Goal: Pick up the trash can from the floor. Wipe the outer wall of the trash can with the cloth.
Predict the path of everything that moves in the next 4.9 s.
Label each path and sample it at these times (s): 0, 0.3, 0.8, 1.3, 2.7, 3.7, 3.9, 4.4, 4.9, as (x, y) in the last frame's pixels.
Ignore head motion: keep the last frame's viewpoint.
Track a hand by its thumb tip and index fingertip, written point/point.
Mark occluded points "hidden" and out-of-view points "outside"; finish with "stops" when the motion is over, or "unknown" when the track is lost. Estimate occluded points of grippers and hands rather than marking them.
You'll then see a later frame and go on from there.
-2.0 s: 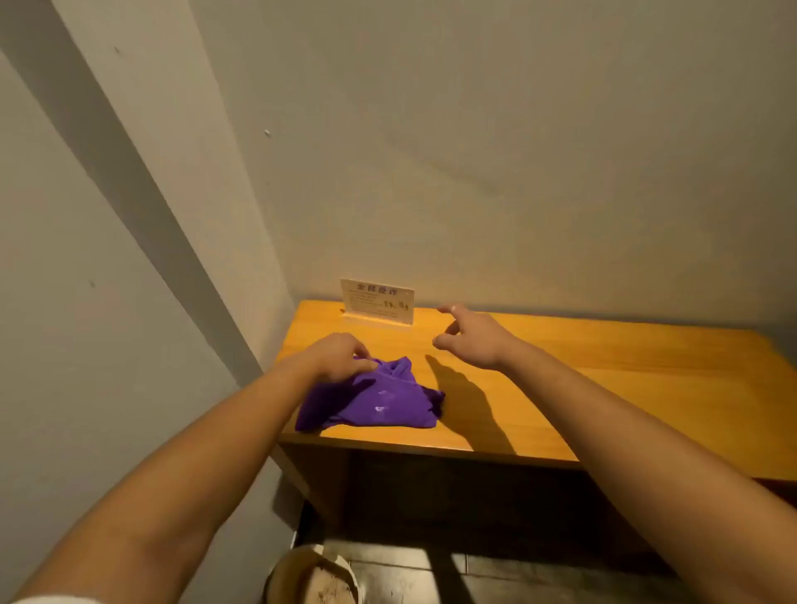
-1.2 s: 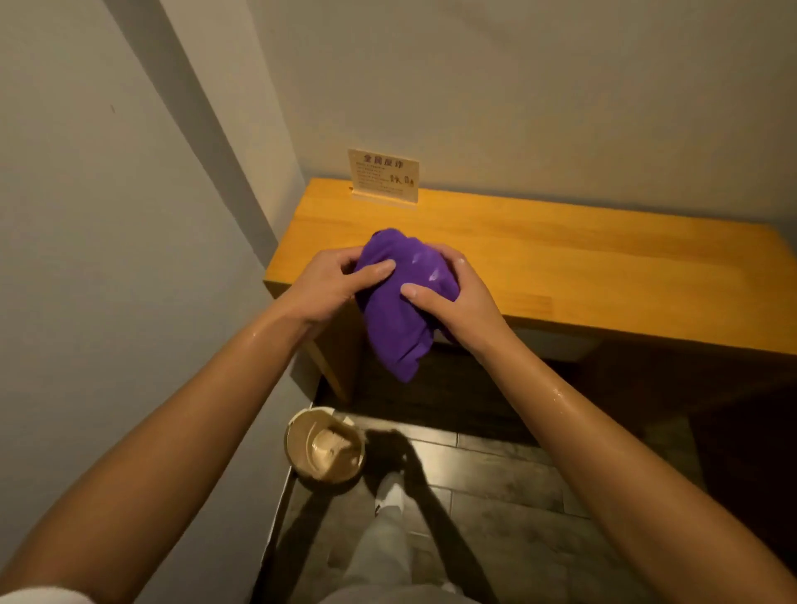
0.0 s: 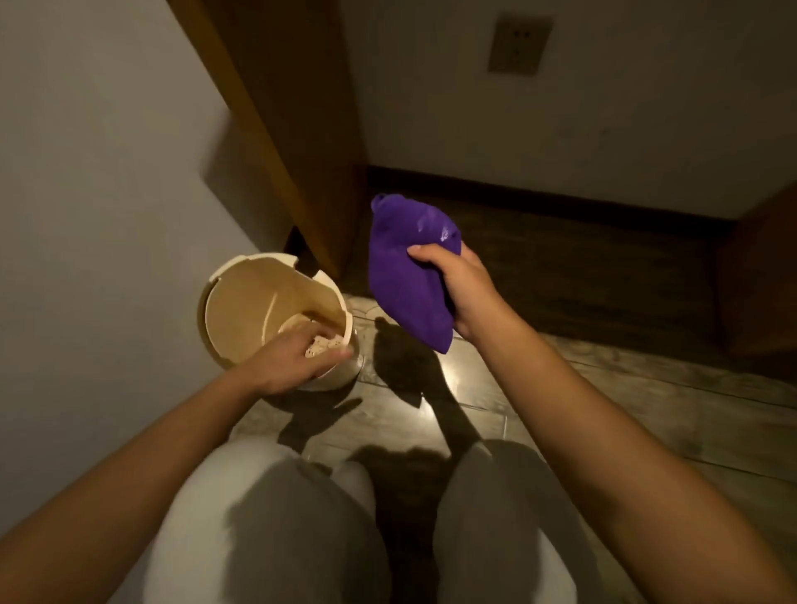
purple cloth: (411, 268) (409, 334) (453, 317) (401, 310) (410, 330) (399, 284) (405, 332) (383, 324) (388, 289)
beige plastic trash can: (284, 321) (295, 348) (390, 375) (397, 387) (402, 354) (382, 340) stops
left hand: (352, 344)/(339, 340) (336, 383)/(340, 372) (350, 349)/(357, 338) (362, 331)/(363, 345) (364, 317)/(373, 314) (354, 292)/(369, 298) (349, 297)/(365, 299) (338, 285)/(362, 296) (354, 295)/(364, 297)
right hand: (405, 249)/(417, 237) (406, 309)/(413, 301) (446, 295)/(453, 290) (397, 292)/(396, 277) (394, 349)/(394, 322) (390, 280)/(397, 260) (392, 365)/(396, 340) (360, 345)/(368, 311) (378, 289)/(383, 266)

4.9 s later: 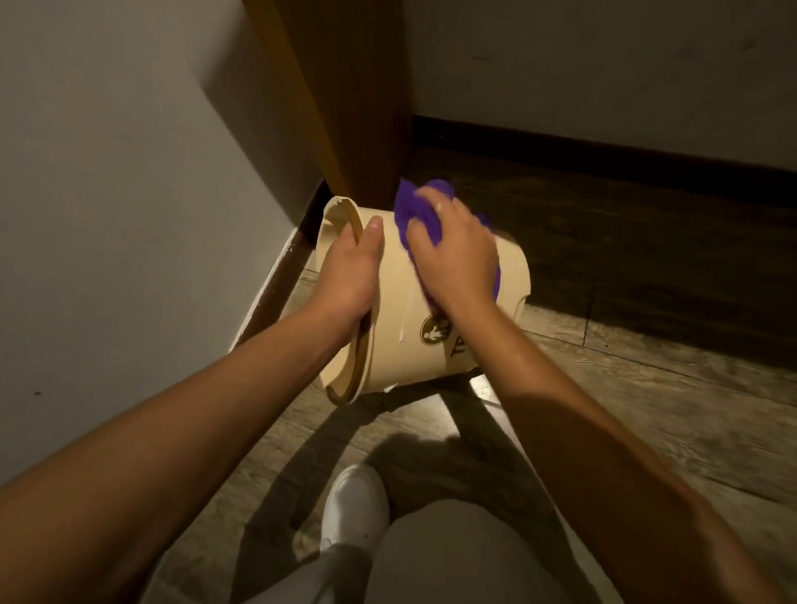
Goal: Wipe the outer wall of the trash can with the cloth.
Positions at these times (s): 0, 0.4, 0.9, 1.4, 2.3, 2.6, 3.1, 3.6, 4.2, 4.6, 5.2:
purple cloth: (430, 224) (414, 312) (407, 233) (450, 247) (423, 369) (471, 259) (473, 262) (483, 275) (440, 275) (432, 311) (483, 306)
beige plastic trash can: (413, 301) (411, 302) (401, 292) (385, 282) (393, 292) (390, 245) (412, 304) (409, 309) (413, 308) (426, 294) (414, 293)
left hand: (378, 220)/(394, 228) (348, 214)/(343, 223) (357, 219)/(380, 230) (336, 203)/(352, 219) (339, 199)/(359, 215) (374, 293)/(388, 302) (392, 215)/(415, 227) (342, 269)/(349, 294) (406, 196)/(416, 247) (407, 196)/(410, 243) (397, 208)/(404, 247)
right hand: (415, 220)/(425, 192) (378, 348)/(388, 304) (373, 244)/(383, 207) (426, 247)/(464, 189) (419, 381)/(412, 351) (469, 224)/(508, 197) (478, 208)/(511, 189) (485, 226)/(509, 205) (414, 295)/(421, 256) (396, 340)/(403, 294) (485, 262)/(485, 245)

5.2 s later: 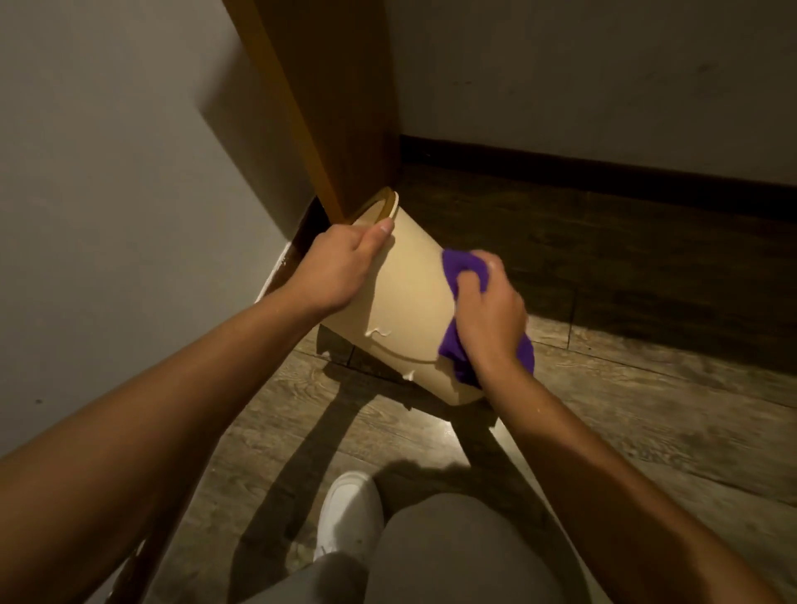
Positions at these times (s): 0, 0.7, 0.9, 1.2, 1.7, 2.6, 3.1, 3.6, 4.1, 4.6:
purple cloth: (471, 311) (450, 311) (472, 285) (458, 226) (456, 280) (479, 304) (473, 310) (497, 324) (488, 320) (472, 304)
beige plastic trash can: (405, 299) (417, 292) (400, 260) (388, 282) (404, 330) (390, 321) (392, 328) (397, 321) (402, 301) (393, 303)
left hand: (388, 219)/(395, 256) (423, 184)/(412, 231) (412, 222)/(412, 251) (403, 218)/(397, 249) (385, 218)/(389, 256) (365, 226)/(373, 267) (347, 243)/(360, 277) (346, 246)/(361, 277) (367, 282)/(375, 312) (332, 269)/(349, 300)
right hand: (472, 270)/(471, 254) (401, 322)/(404, 273) (445, 295)/(472, 246) (432, 230)/(456, 191) (411, 222)/(419, 189) (428, 290)/(440, 260) (410, 295)/(416, 265) (459, 328)/(462, 298) (513, 289)/(531, 277) (473, 269)/(490, 252)

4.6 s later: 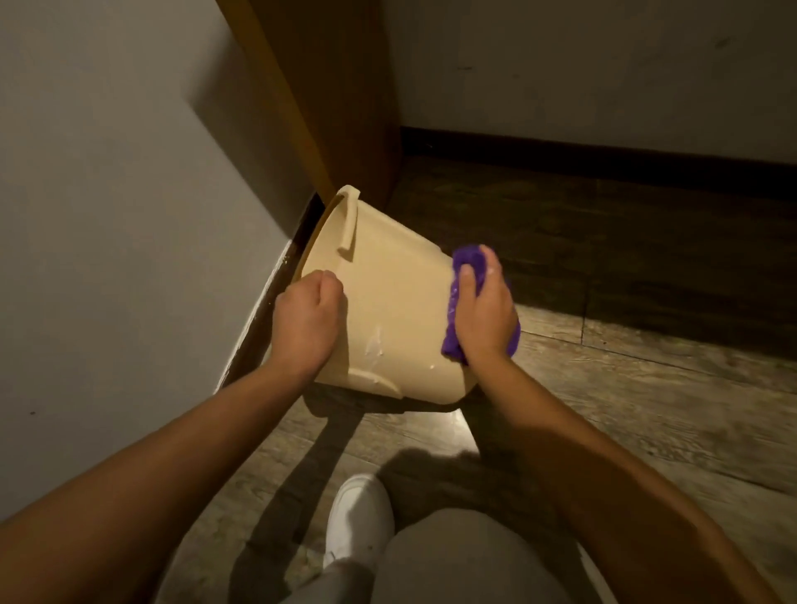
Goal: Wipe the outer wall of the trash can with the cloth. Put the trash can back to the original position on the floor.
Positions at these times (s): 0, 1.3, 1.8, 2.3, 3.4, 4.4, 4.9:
purple cloth: (471, 303) (415, 325) (416, 300) (476, 308) (415, 347) hidden hidden
beige plastic trash can: (389, 305) (390, 316) (389, 309) (382, 308) (317, 292) (286, 303) (286, 303)
left hand: (324, 272)/(343, 304) (335, 266)/(355, 297) (316, 246)/(331, 278) (300, 211)/(322, 243) (326, 207)/(306, 212) unknown
right hand: (471, 267)/(487, 248) (393, 293)/(403, 262) (347, 311)/(348, 267) (483, 271)/(497, 255) (370, 310)/(384, 243) unknown

